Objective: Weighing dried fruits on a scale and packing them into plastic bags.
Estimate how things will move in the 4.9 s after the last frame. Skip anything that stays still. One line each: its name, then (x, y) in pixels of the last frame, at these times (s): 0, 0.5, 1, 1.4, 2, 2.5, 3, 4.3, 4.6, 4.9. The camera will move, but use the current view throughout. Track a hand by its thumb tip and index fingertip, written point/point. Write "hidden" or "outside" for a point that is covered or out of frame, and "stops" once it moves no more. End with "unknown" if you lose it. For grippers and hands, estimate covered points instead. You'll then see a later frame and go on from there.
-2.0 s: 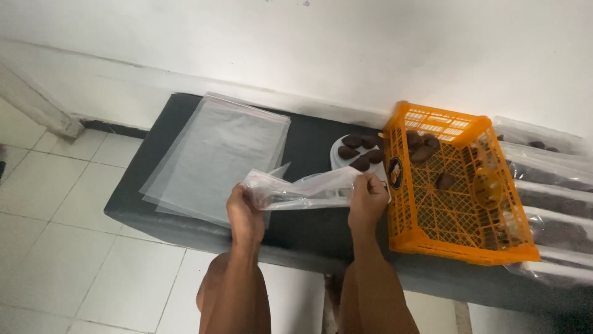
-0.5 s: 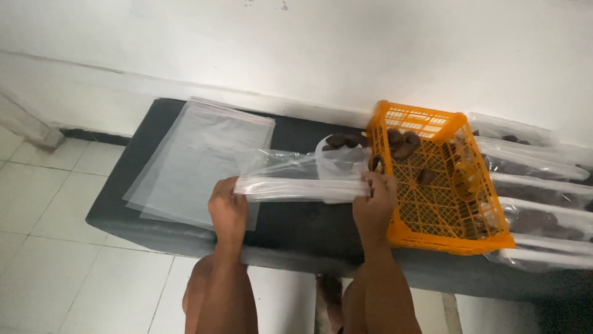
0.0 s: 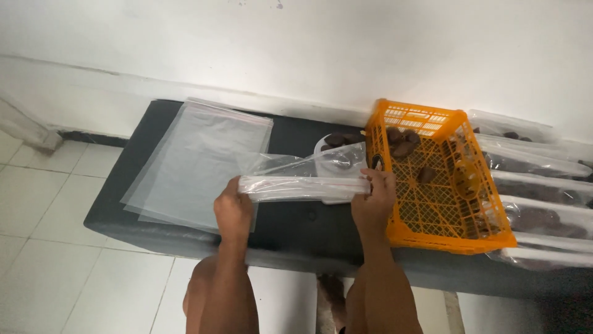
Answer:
clear plastic bag: (303, 178) (309, 188) (295, 206) (302, 213) (296, 211) (291, 217) (295, 217) (298, 211) stops
dark brown fruit: (344, 160) (344, 160) (344, 160) (344, 160) (344, 160) (344, 160) (344, 163) (284, 208) (285, 209) (289, 209)
left hand: (240, 193)/(241, 179) (266, 195)/(266, 173) (294, 218)/(300, 196) (301, 225)/(304, 197) (298, 220)/(301, 209) (295, 209)/(288, 197) (275, 186)/(270, 181) (258, 202)/(254, 201) (271, 198)/(261, 179) (280, 194)/(281, 182)
right hand: (369, 190)/(362, 172) (358, 192)/(353, 177) (344, 204)/(336, 199) (316, 213)/(309, 212) (308, 223)/(308, 210) (307, 196)/(306, 187) (344, 174)/(345, 154) (287, 219)/(286, 201) (293, 216)/(289, 201) (353, 172)/(356, 163)

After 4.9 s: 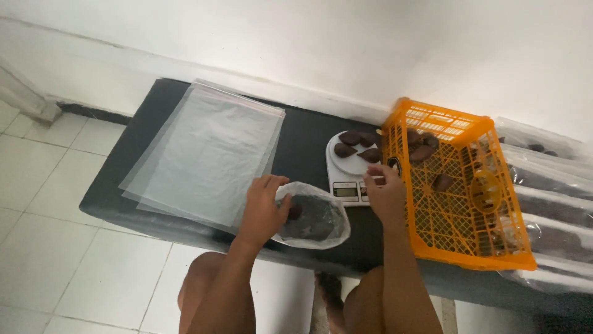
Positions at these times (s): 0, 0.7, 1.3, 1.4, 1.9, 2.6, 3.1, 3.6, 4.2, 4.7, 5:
clear plastic bag: (309, 216) (311, 217) (306, 217) (306, 217) (301, 211) (295, 201) (304, 205) stops
dark brown fruit: (371, 155) (368, 175) (349, 184) (341, 190) (321, 216) (305, 200) stops
dark brown fruit: (345, 149) (345, 149) (345, 149) (345, 149) (345, 149) (345, 149) (345, 149) (345, 156) (346, 156) (345, 157) (334, 170)
left hand: (288, 195)/(289, 182) (288, 192)/(292, 184) (294, 197)/(298, 191) (299, 202)/(302, 197) (298, 220)/(301, 215) (293, 222)/(292, 195) (298, 209)/(300, 197) (291, 199)/(298, 194) (295, 202)/(299, 195) (294, 204)/(298, 196) (292, 201)/(295, 192)
right hand: (365, 176)/(369, 167) (360, 182)/(366, 159) (354, 177)/(350, 174) (344, 184)/(340, 180) (324, 224)/(321, 210) (310, 210)/(307, 199) (348, 170)/(349, 147) (337, 178)/(340, 156) (339, 178)/(343, 164) (356, 171)/(354, 165) (352, 168)/(347, 166)

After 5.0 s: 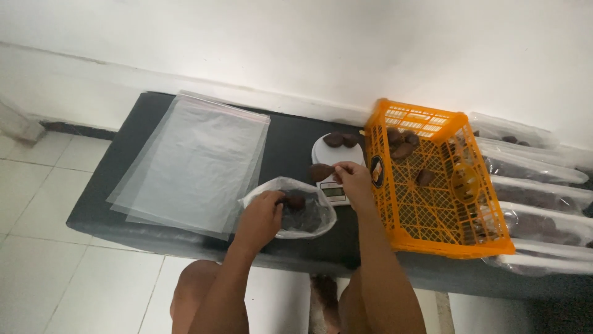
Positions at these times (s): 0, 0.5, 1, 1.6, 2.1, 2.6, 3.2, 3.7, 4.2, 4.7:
dark brown fruit: (321, 172) (308, 200) (303, 215) stops
dark brown fruit: (334, 139) (334, 139) (334, 139) (334, 139) (334, 139) (334, 153) (291, 207) (293, 210) hidden hidden
left hand: (281, 203)/(284, 195) (304, 214)/(299, 193) (303, 223)/(299, 211) (292, 211)/(286, 204) (276, 188)/(275, 181) (274, 185)/(272, 178) (294, 214)/(296, 198) (281, 220)/(285, 211) (269, 222)/(269, 221) (283, 215)/(280, 215)
right hand: (338, 168)/(333, 167) (321, 189)/(316, 189) (330, 188)/(328, 186) (336, 175)/(342, 161) (337, 158)/(337, 130) (337, 161)/(339, 152) (300, 212)/(299, 196) (301, 212)/(297, 198) (342, 164)/(349, 149) (338, 157)/(352, 133)

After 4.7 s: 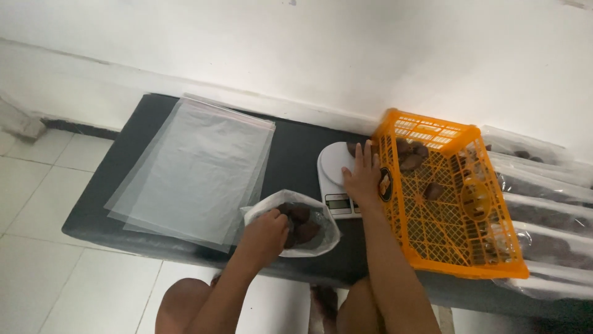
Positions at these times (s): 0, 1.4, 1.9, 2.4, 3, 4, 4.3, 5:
dark brown fruit: (354, 148) (291, 228) hidden hidden hidden hidden hidden hidden
left hand: (286, 229)/(283, 229) (281, 218)/(278, 215) (256, 209)/(248, 211) (264, 224)/(258, 217) (238, 213)/(238, 209) (262, 225)/(261, 221) (226, 211)/(226, 207) (241, 215)/(243, 208)
right hand: (343, 168)/(359, 144) (297, 237)/(293, 229) (337, 216)/(336, 225) (331, 230)/(323, 225) (355, 210)/(354, 203) (335, 212)/(339, 204) (353, 206)/(352, 199) (349, 201)/(342, 206)

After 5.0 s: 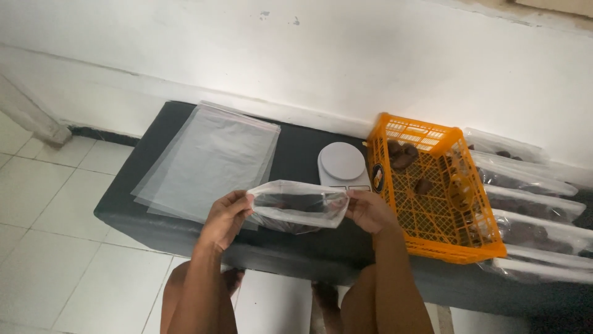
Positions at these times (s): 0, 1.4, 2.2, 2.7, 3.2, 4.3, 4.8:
clear plastic bag: (296, 207) (294, 203) (292, 206) (292, 154) (271, 155) (270, 155) (269, 160)
left hand: (252, 198)/(253, 193) (234, 193)/(243, 199) (234, 202)/(231, 199) (235, 135)/(238, 129) (234, 174)/(225, 167) (234, 166)/(232, 160) (240, 172)/(235, 166)
right hand: (347, 187)/(341, 191) (357, 172)/(345, 179) (365, 188)/(362, 181) (355, 129)/(357, 120) (313, 175)/(315, 165) (317, 167)/(315, 162) (306, 170)/(307, 167)

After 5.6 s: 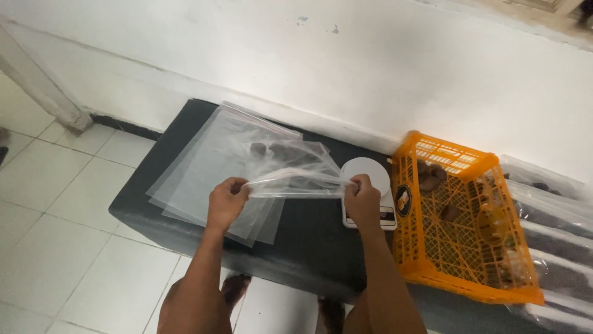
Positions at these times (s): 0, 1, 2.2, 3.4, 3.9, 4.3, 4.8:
clear plastic bag: (295, 172) (298, 178) (303, 186) (299, 187) (301, 191) (308, 201) (307, 198)
left hand: (246, 187)/(246, 182) (265, 187)/(260, 184) (249, 192)/(259, 185) (246, 205)/(244, 199) (254, 206)/(253, 202) (263, 228)/(268, 217) (266, 218)/(263, 214)
right hand: (352, 187)/(351, 182) (340, 190)/(344, 187) (362, 207)/(360, 194) (370, 202)/(370, 197) (363, 206)/(364, 200) (364, 213)/(364, 205) (364, 210)/(365, 212)

